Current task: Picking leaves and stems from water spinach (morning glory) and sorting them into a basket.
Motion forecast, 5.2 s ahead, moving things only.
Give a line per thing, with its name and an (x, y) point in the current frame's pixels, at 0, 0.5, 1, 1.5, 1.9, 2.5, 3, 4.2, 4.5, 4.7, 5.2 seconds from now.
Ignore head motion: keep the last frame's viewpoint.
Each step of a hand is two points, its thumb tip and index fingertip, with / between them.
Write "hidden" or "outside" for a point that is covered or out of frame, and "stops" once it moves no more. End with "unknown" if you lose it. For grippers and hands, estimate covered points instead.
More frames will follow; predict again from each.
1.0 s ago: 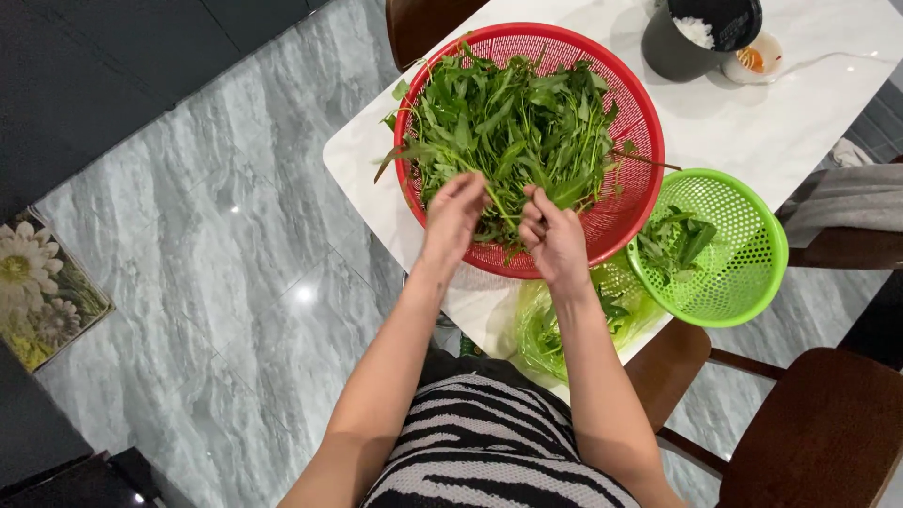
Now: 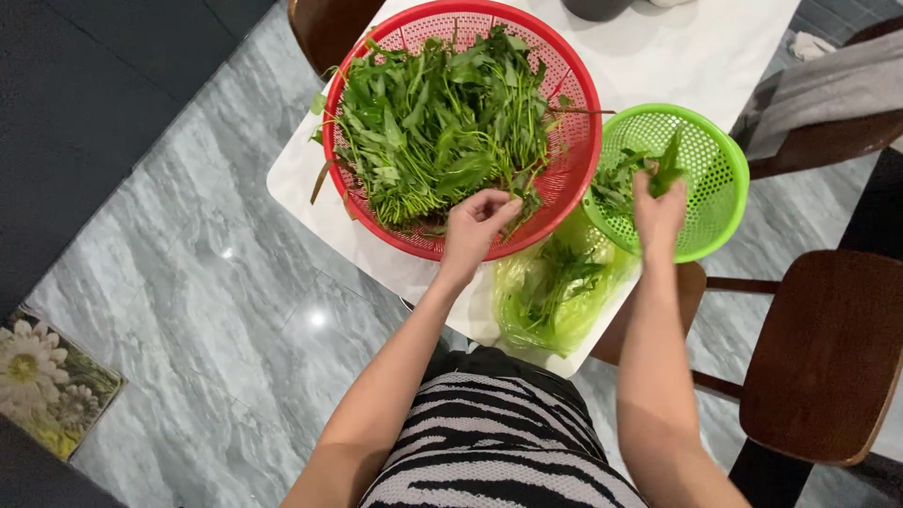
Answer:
water spinach sprig: (519, 202) (557, 180) (572, 196) (554, 293) hidden hidden hidden hidden hidden hidden hidden
bunch of water spinach leaves: (666, 164) (641, 170) stops
water spinach sprig: hidden hidden hidden hidden hidden hidden (435, 151) (435, 162) (433, 173) (432, 170) (421, 193)
left hand: (512, 203)/(513, 202) (549, 214)/(541, 215) (557, 230)/(549, 229) (555, 292)/(539, 288) (457, 221)/(456, 214) (414, 198)/(407, 178) (419, 169)/(417, 159) (399, 168)/(408, 162) (411, 178)/(415, 173) (413, 179)/(419, 174) (392, 168)/(407, 161)
right hand: (631, 181)/(656, 173) (568, 185)/(574, 169) (582, 198)/(579, 200) (648, 193)/(657, 198) (476, 174)/(472, 169) (428, 167)/(434, 160) (451, 157)/(453, 155) (448, 167)/(444, 164) (428, 165)/(399, 136) (420, 167)/(416, 153) (423, 196)/(414, 190)

